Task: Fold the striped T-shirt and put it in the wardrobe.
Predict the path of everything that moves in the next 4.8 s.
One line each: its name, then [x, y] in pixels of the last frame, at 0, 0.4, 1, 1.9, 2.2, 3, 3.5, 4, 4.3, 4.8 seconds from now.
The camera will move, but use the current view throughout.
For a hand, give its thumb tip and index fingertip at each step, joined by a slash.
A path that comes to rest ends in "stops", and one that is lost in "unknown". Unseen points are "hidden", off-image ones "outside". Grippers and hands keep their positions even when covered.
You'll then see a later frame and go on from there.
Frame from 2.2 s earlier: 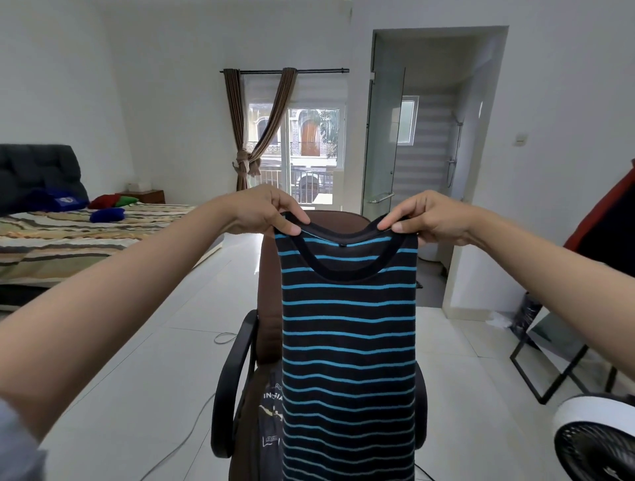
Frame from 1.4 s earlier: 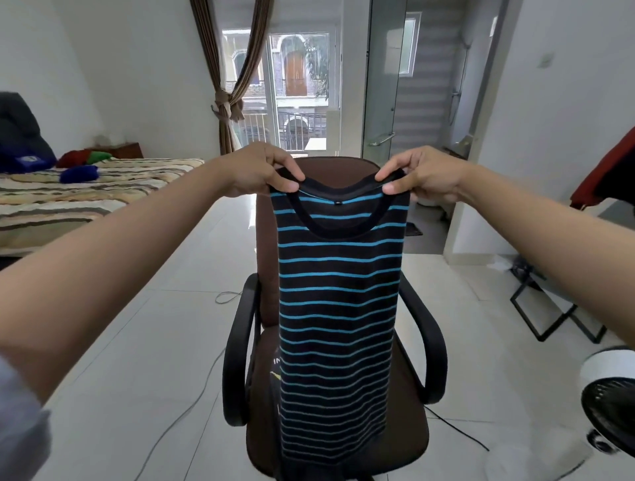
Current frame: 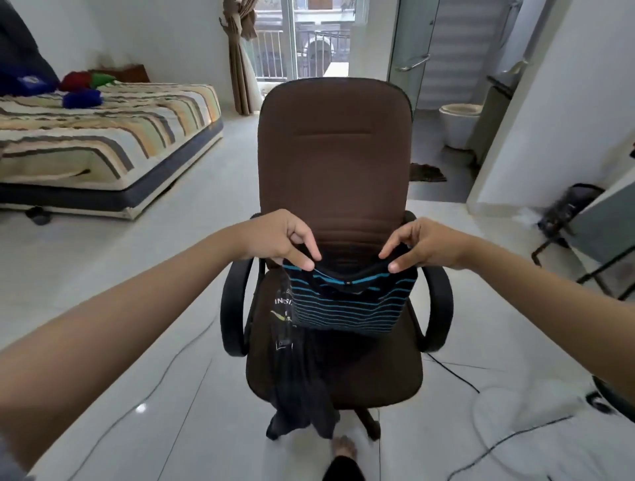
black T-shirt with blue stripes: [347, 303] [343, 400] [340, 352] [335, 359] [342, 343] [340, 352] [341, 344] [341, 345] [342, 348] [341, 341]
left hand: [313, 270]/[318, 262] [304, 390]/[317, 380] [314, 310]/[314, 301] [311, 336]/[307, 332] [313, 322]/[310, 319] [319, 309]/[315, 309] [316, 329]/[307, 324] [304, 350]/[295, 359] [309, 347]/[301, 358] [311, 326]/[310, 324]
right hand: [386, 273]/[379, 260] [394, 406]/[381, 392] [370, 327]/[368, 317] [365, 347]/[362, 330] [371, 325]/[369, 311] [368, 318]/[372, 307] [370, 341]/[376, 340] [380, 361]/[385, 367] [379, 360]/[387, 371] [377, 340]/[373, 339]

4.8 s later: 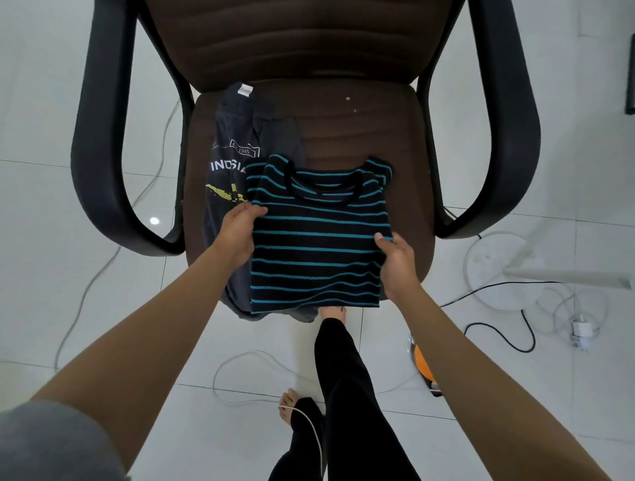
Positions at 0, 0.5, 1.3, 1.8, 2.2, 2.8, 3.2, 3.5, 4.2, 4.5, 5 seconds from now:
black T-shirt with blue stripes: [317, 238] [316, 239] [316, 237] [315, 237] [315, 236] [318, 230] [104, 276] hidden hidden hidden hidden
left hand: [269, 214]/[266, 213] [272, 190]/[267, 173] [263, 204]/[254, 170] [267, 202]/[241, 195] [273, 205]/[258, 203] [263, 205]/[266, 172] [18, 254]/outside unknown
right hand: [374, 235]/[368, 232] [365, 196]/[379, 191] [358, 194]/[360, 177] [349, 205]/[366, 185] [352, 205]/[359, 187] [358, 196]/[365, 162] [217, 192]/[216, 97] unknown

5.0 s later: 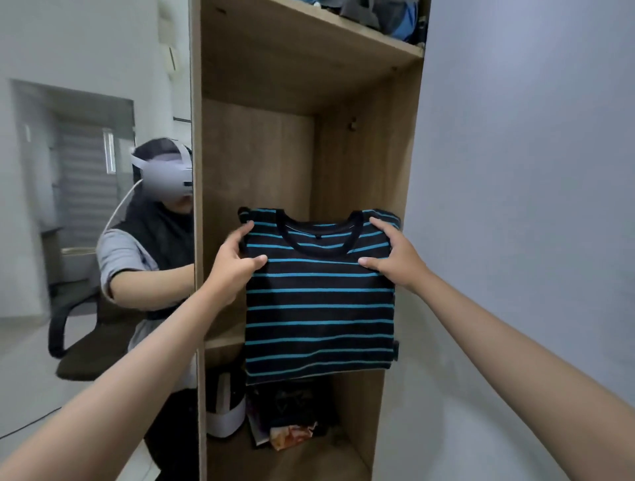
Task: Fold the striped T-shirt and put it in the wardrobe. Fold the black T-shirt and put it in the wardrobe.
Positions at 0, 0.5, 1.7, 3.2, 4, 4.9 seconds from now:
black T-shirt with blue stripes: [319, 298] [302, 286] [287, 282] [284, 292] hidden hidden
left hand: [267, 256]/[254, 221] [252, 252]/[240, 230] [247, 261]/[238, 236] [355, 441]/[348, 412] unknown
right hand: [358, 260]/[369, 219] [323, 247]/[327, 219] [315, 254]/[314, 237] [391, 424]/[391, 406] unknown

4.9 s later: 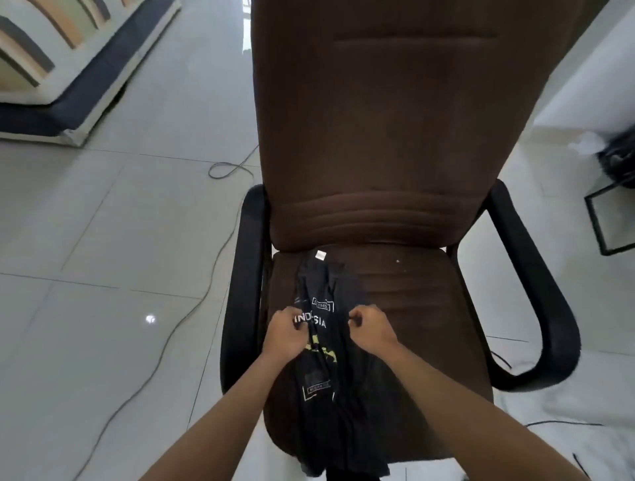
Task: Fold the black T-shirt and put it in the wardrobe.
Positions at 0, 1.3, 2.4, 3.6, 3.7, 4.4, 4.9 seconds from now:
black Indonesia print T-shirt: [332, 357] [349, 399] outside hidden hidden hidden hidden
left hand: [304, 326]/[302, 316] [331, 344]/[339, 304] outside unknown
right hand: [350, 322]/[349, 321] [380, 312]/[375, 298] unknown

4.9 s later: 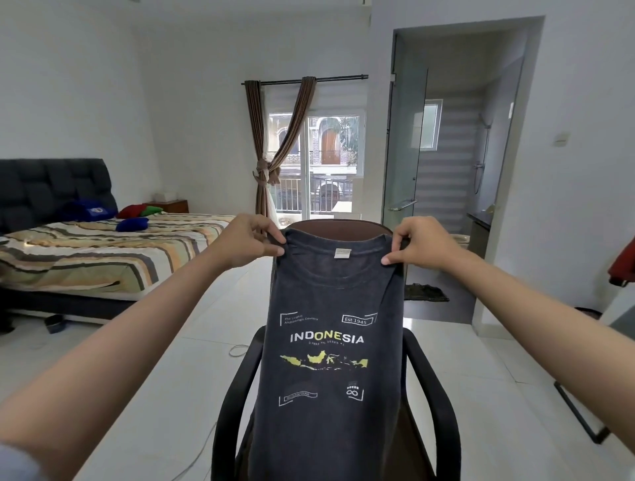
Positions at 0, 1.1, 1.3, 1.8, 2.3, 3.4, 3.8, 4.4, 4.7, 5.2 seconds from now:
black Indonesia print T-shirt: [329, 359] [341, 357] [345, 356] [344, 362] [354, 369] [345, 321] [332, 291] [344, 391] outside outside
left hand: [283, 253]/[284, 245] [287, 245]/[281, 235] [289, 244]/[284, 234] [296, 241]/[296, 232] [302, 248]/[300, 236] [315, 232]/[317, 225] [312, 225]/[315, 221] [306, 342]/[309, 337] [298, 477]/[303, 469] outside
right hand: [382, 263]/[395, 257] [381, 244]/[410, 232] [384, 239]/[414, 222] [391, 251]/[405, 233] [395, 255]/[401, 239] [376, 234]/[372, 221] [361, 225]/[357, 223] [379, 336]/[375, 343] [389, 461]/[383, 470] outside

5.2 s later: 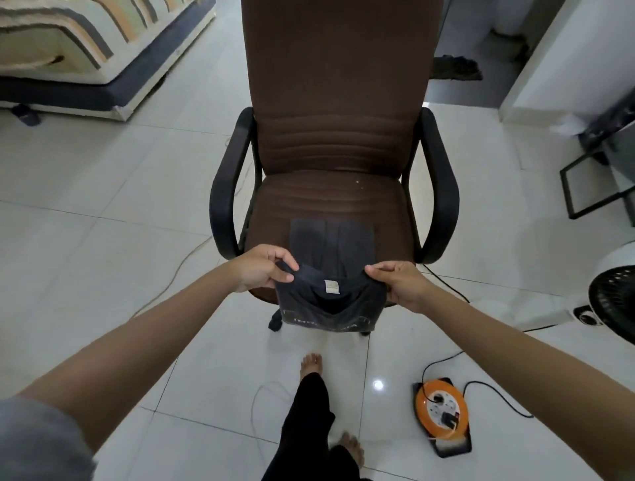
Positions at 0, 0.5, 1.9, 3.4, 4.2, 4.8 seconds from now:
black Indonesia print T-shirt: [330, 298] [329, 257] [328, 264] hidden hidden hidden
left hand: [289, 281]/[296, 273] [297, 218]/[302, 212] [307, 256]/[309, 248] unknown
right hand: [364, 269]/[362, 275] [358, 214]/[363, 217] [348, 251]/[348, 245] unknown

